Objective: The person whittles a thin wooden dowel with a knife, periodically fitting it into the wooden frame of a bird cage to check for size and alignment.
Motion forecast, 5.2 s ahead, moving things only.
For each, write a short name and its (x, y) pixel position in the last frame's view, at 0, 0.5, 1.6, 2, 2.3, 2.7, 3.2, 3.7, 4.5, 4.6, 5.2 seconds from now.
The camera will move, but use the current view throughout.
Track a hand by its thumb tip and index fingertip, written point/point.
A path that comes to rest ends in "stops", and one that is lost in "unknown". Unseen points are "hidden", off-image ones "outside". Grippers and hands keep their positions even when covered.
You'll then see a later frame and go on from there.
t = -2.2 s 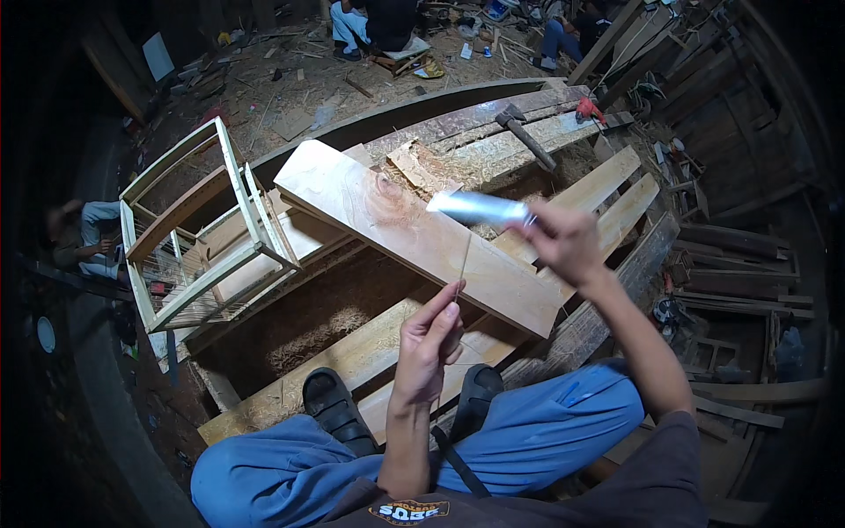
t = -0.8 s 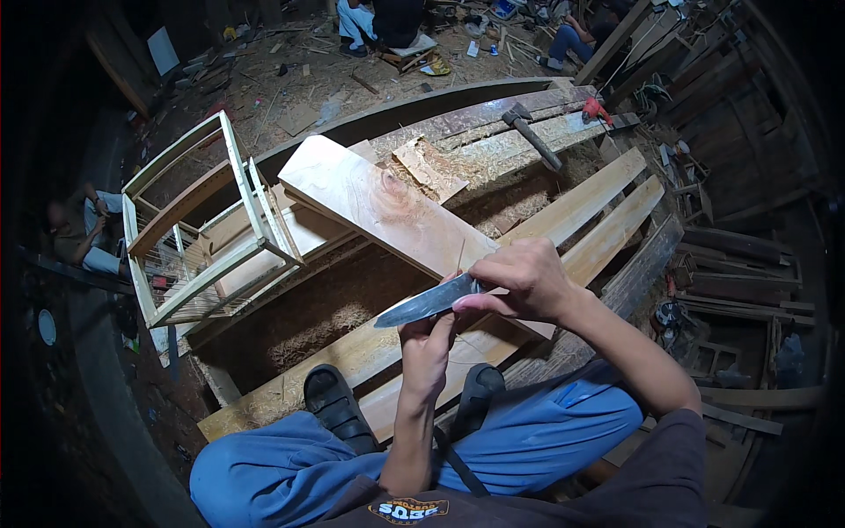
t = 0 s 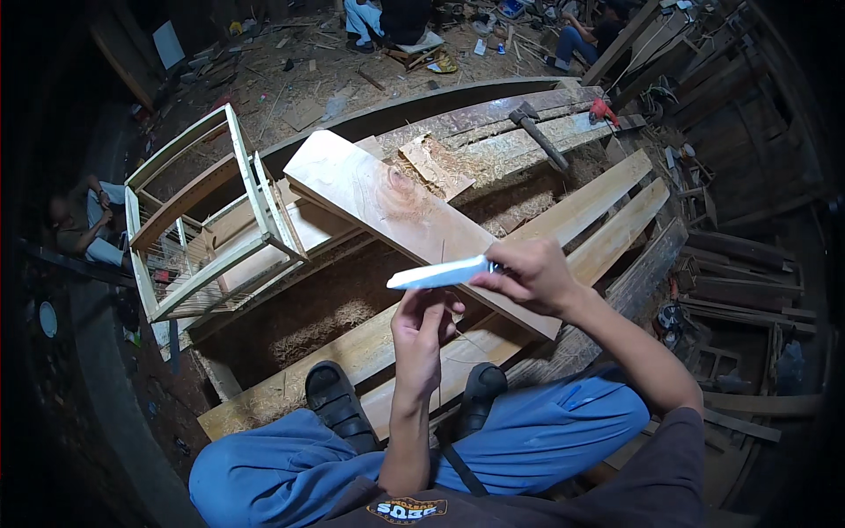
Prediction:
steel-bladed knife: (459, 271) (456, 291) (471, 279) (523, 203) (460, 275) (452, 287) (503, 215) (451, 286) (479, 245) (490, 210) (469, 233)
thin wooden dowel: (440, 323) (448, 324) (449, 331) (442, 324) (442, 330) (446, 335) (440, 329) (444, 334) (468, 291) (469, 293) (455, 288)
left hand: (440, 299)/(443, 277) (451, 304)/(450, 276) (448, 298)/(453, 271) (437, 291)/(441, 267) (439, 299)/(440, 270) (449, 308)/(448, 277) (434, 293)/(438, 264) (448, 308)/(448, 272) (465, 299)/(474, 287) (463, 301)/(472, 290) (452, 298)/(457, 288)
right hand: (474, 281)/(496, 269) (469, 303)/(493, 280) (483, 291)/(504, 267) (532, 216)/(549, 219) (474, 286)/(500, 270) (467, 298)/(493, 278) (512, 235)/(538, 235) (468, 299)/(492, 277) (473, 264)/(470, 263) (485, 248)/(484, 248) (492, 238)/(494, 238)

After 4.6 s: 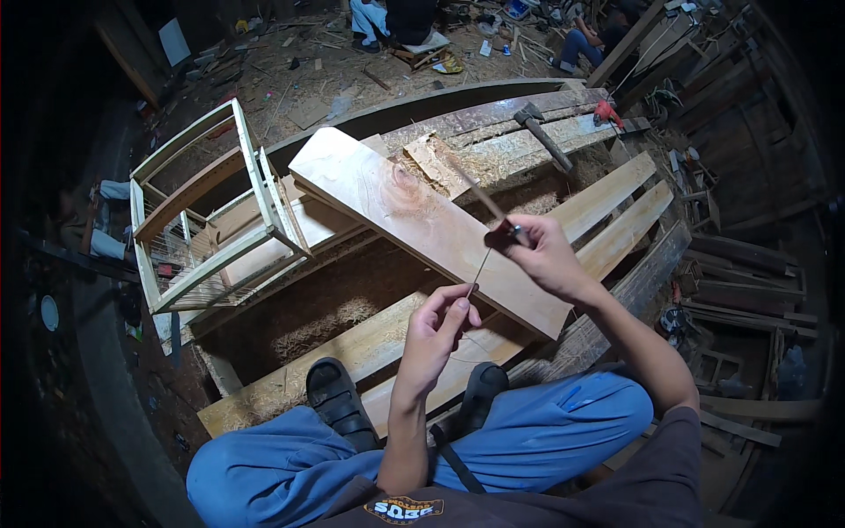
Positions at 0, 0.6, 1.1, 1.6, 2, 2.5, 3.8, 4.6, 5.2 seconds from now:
steel-bladed knife: (491, 207) (469, 230) (470, 227) (469, 230) (449, 257) (465, 236) (447, 265) (465, 227) (446, 227)
thin wooden dowel: (470, 290) (456, 285) (449, 283) (447, 282) (449, 283) (445, 281) (442, 282) (452, 282) (430, 275)
left hand: (464, 298)/(472, 287) (452, 295)/(457, 286) (448, 294)/(450, 286) (446, 291)/(449, 282) (445, 291)/(449, 283) (440, 288)/(445, 283) (439, 293)/(447, 290) (448, 295)/(458, 285) (428, 290)/(436, 277)
right hand: (486, 245)/(485, 246) (492, 235)/(495, 236) (492, 231)/(500, 236) (488, 236)/(495, 241) (478, 259)/(485, 259) (481, 239)/(489, 246) (472, 264)/(484, 269) (480, 232)/(491, 238) (473, 237)/(480, 238)

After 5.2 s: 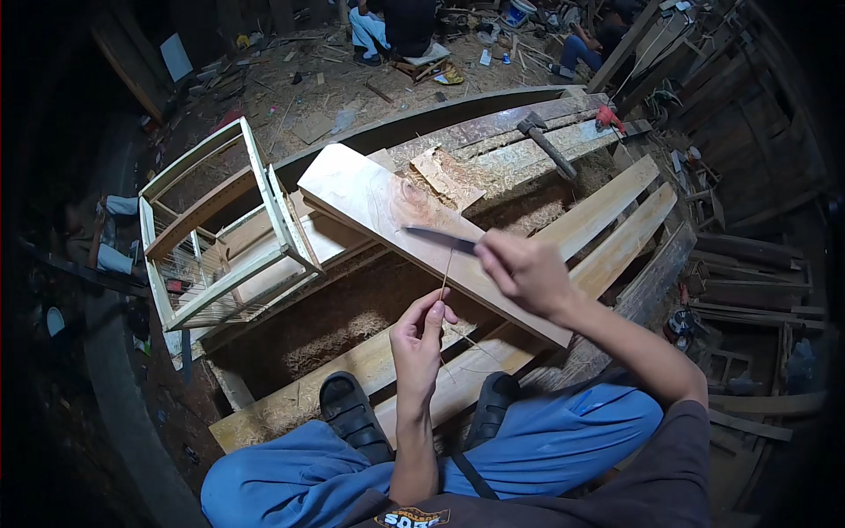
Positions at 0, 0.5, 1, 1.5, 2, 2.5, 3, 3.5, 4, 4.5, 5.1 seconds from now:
steel-bladed knife: (457, 242) (430, 269) (439, 247) (454, 238) (452, 251) (441, 267) (467, 243) (463, 252) (443, 286) (467, 238) (455, 268)
thin wooden dowel: (442, 289) (436, 295) (428, 290) (435, 294) (445, 295) (453, 301) (452, 287) (462, 280) (462, 275) (457, 285) (456, 286)
left hand: (441, 304)/(448, 291) (434, 306)/(439, 296) (426, 304)/(432, 299) (432, 309)/(439, 306) (443, 307)/(449, 303) (451, 310)/(458, 296) (441, 312)/(448, 304) (448, 311)/(452, 303) (451, 310)/(456, 301) (446, 313)/(455, 317) (445, 311)/(456, 316)
right hand: (483, 250)/(490, 251) (463, 267)/(476, 271) (462, 255)/(474, 256) (469, 258)/(476, 262) (469, 259)/(478, 266) (456, 277)/(468, 272) (486, 252)/(487, 252) (483, 263)/(488, 262) (458, 294)/(466, 292) (481, 253)/(488, 254) (478, 269)/(482, 265)

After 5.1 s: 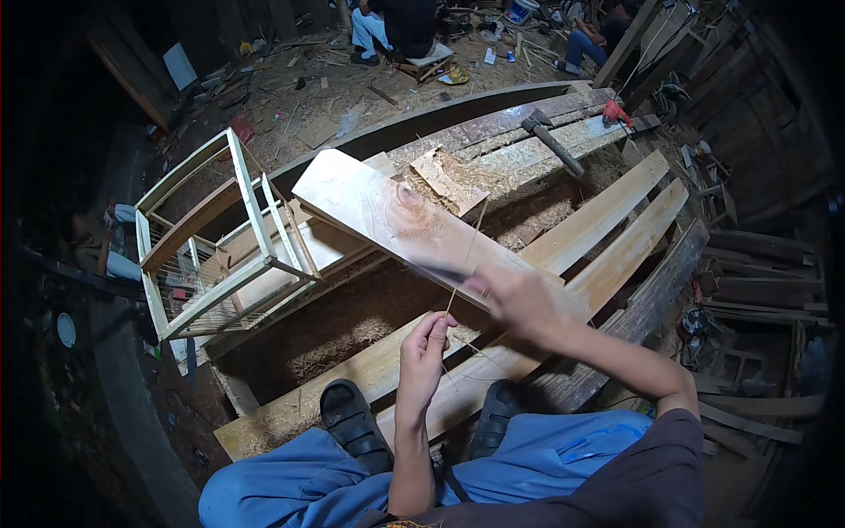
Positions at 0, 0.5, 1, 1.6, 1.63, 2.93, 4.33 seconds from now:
steel-bladed knife: (452, 276) (484, 209) (486, 222) (491, 212) (502, 193) (508, 201) (488, 232)
right hand: (475, 277)/(480, 272) (495, 236)/(501, 238) (491, 246)/(503, 249) (506, 245)/(503, 244) (515, 226)/(512, 227) (513, 223)/(520, 232) (502, 252)/(504, 252)

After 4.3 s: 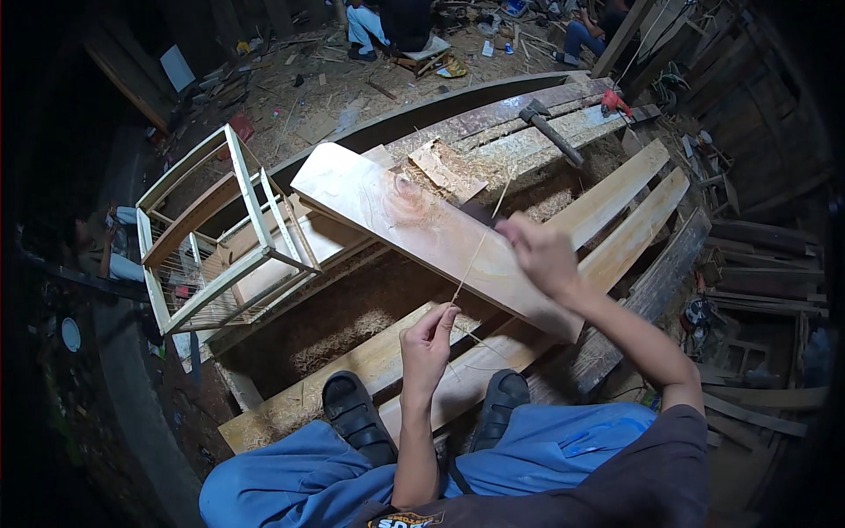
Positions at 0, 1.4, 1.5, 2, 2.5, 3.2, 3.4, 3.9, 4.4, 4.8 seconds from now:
steel-bladed knife: (487, 219) (475, 253) (501, 205) (484, 226) (492, 222) (512, 213) (498, 222) (501, 243) (530, 237) (498, 250)
thin wooden dowel: (461, 284) (430, 283) (440, 286) (467, 291) (467, 291) (455, 286) (454, 289) (459, 298) (498, 280) (444, 307)
left hand: (452, 310)/(453, 305) (427, 305)/(439, 311) (433, 306)/(443, 312) (453, 316)/(461, 321) (452, 318)/(461, 320) (441, 312)/(451, 313) (442, 308)/(447, 304) (440, 308)/(442, 309) (490, 288)/(495, 293) (444, 281)/(428, 262)
right hand: (502, 239)/(504, 239) (496, 250)/(509, 260) (512, 218)/(524, 234) (502, 233)/(510, 250) (503, 241)/(501, 246) (495, 225)/(495, 240) (480, 241)/(491, 250) (497, 272)/(511, 269) (506, 257)/(513, 268) (495, 273)/(500, 250)

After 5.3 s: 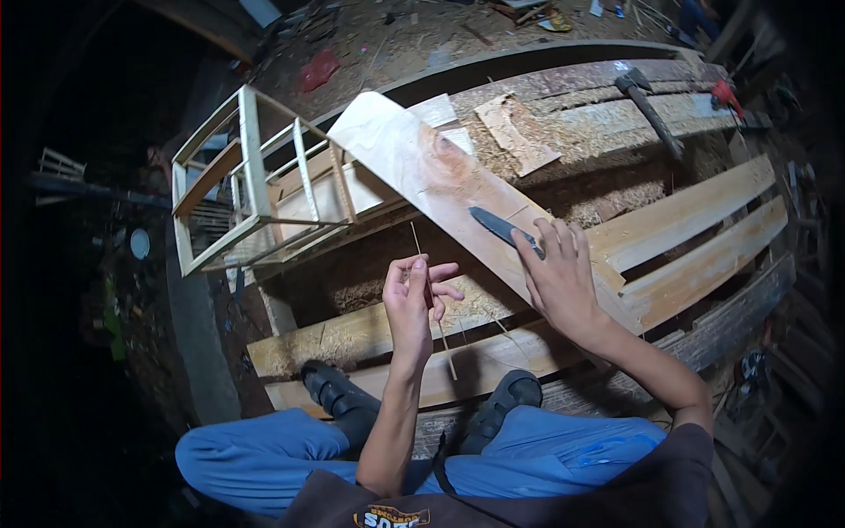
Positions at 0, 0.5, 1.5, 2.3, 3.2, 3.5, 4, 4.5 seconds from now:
thin wooden dowel: (432, 297) (279, 233) (248, 141) (238, 149) (227, 150) (321, 240) (472, 248) (453, 244)
left hand: (418, 259)/(428, 259) (229, 196)/(252, 202) (244, 236)/(215, 191) (269, 241)/(224, 166) (270, 252)/(224, 170) (275, 259)/(223, 184) (437, 281)/(441, 280) (451, 262)/(459, 267)
right hand: (527, 272)/(518, 233) (281, 250)/(292, 255) (254, 168)/(244, 128) (247, 170)/(240, 137) (233, 179)/(233, 123) (323, 230)/(306, 178) (522, 242)/(515, 198) (538, 263)/(520, 215)

